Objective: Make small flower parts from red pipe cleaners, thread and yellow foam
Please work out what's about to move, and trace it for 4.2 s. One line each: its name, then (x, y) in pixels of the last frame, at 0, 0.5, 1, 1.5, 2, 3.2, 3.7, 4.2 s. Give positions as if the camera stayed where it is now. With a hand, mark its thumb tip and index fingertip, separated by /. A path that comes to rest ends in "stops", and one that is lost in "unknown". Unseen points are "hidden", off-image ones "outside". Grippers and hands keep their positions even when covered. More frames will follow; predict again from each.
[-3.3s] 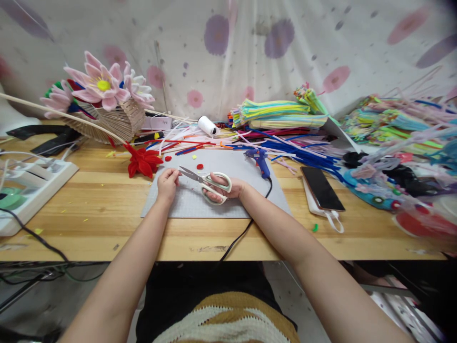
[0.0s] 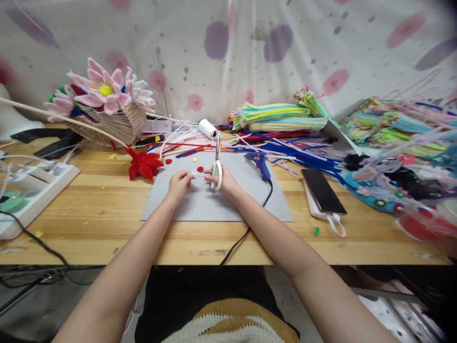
white-handled scissors: (217, 167) (218, 165) (223, 163) (219, 165) (218, 166) (213, 174) (226, 166) (233, 167)
long white pipe cleaner: (193, 180) (198, 187) (204, 187) (205, 182) (202, 176) (193, 177) (193, 185) (190, 185)
left hand: (193, 174)/(194, 178) (208, 178)/(206, 180) (205, 175)/(207, 181) (208, 171)/(213, 174) (201, 172)/(202, 175) (195, 183)/(195, 187) (194, 189)/(191, 192) (194, 182)/(192, 185)
right hand: (204, 176)/(213, 170) (206, 176)/(216, 168) (209, 172)/(222, 167) (206, 173)/(221, 167) (207, 173)/(219, 169) (207, 185)/(218, 176) (220, 170)/(229, 170) (234, 173)/(237, 164)

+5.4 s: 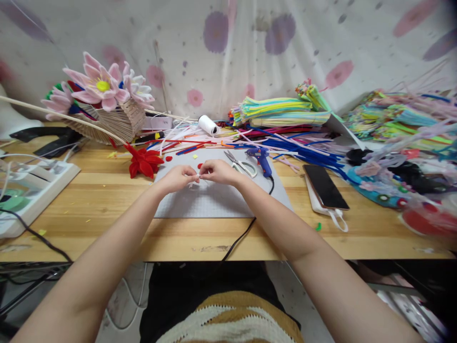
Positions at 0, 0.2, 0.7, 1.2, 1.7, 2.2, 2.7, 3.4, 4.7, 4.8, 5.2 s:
white-handled scissors: (241, 165) (241, 165) (241, 165) (241, 165) (241, 165) (241, 165) (241, 165) (241, 165) (236, 160) (234, 161) (221, 169)
long white pipe cleaner: (197, 180) (200, 177) (200, 176) (202, 180) (200, 178) (202, 174) (200, 171) (203, 170) (187, 164) (185, 164) (183, 164)
left hand: (200, 178)/(199, 183) (202, 173)/(201, 177) (202, 173)/(203, 177) (201, 177)/(203, 179) (201, 176)/(202, 178) (203, 168)/(205, 173) (198, 166)/(208, 172) (202, 168)/(202, 173) (184, 163)/(186, 171) stops
right hand: (200, 177)/(201, 178) (200, 174)/(202, 175) (200, 173)/(203, 172) (200, 174)/(201, 173) (197, 172)/(200, 172) (199, 165)/(200, 166) (203, 163)/(204, 165) (205, 162)/(207, 163) (238, 164)/(242, 160) unknown

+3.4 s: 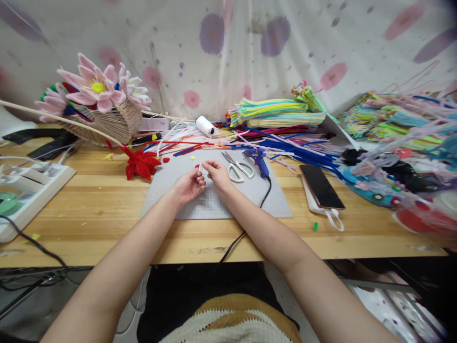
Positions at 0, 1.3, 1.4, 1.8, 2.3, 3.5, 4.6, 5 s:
white-handled scissors: (238, 166) (234, 161) (231, 162) (218, 171) (208, 179) (202, 173) (227, 159) (229, 160)
long white pipe cleaner: (200, 171) (184, 165) (183, 165) stops
left hand: (199, 169)/(200, 174) (181, 165)/(184, 173) (180, 164)/(183, 172) stops
right hand: (203, 163)/(205, 165) (236, 165)/(240, 160) unknown

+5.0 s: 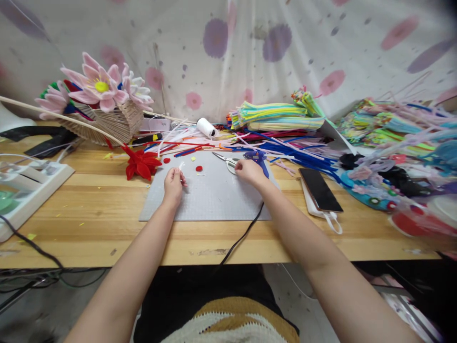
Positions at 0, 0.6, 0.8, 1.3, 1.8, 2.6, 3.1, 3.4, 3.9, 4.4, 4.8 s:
long white pipe cleaner: (181, 167) (180, 167) (179, 167) (180, 169) (181, 169) (195, 184) (196, 182) (195, 181) (196, 181) (198, 178) (207, 165)
left hand: (179, 166)/(181, 176) (177, 167)/(180, 175) (177, 167)/(179, 176) (178, 167)/(181, 176) (180, 168)/(181, 177) (199, 174)/(200, 184) (203, 181)/(202, 177) (200, 180)/(200, 180) (198, 179)/(197, 180) (202, 180)/(201, 176) (195, 174)/(198, 172)
right hand: (236, 172)/(234, 172) (223, 173)/(223, 173) (212, 171)/(211, 168) (207, 177)/(196, 169) (206, 184)/(195, 176) (198, 174)/(201, 175) (198, 174)/(202, 176) (199, 175)/(201, 177) (199, 175)/(201, 176) (200, 174)/(202, 176) (209, 165)/(212, 165)

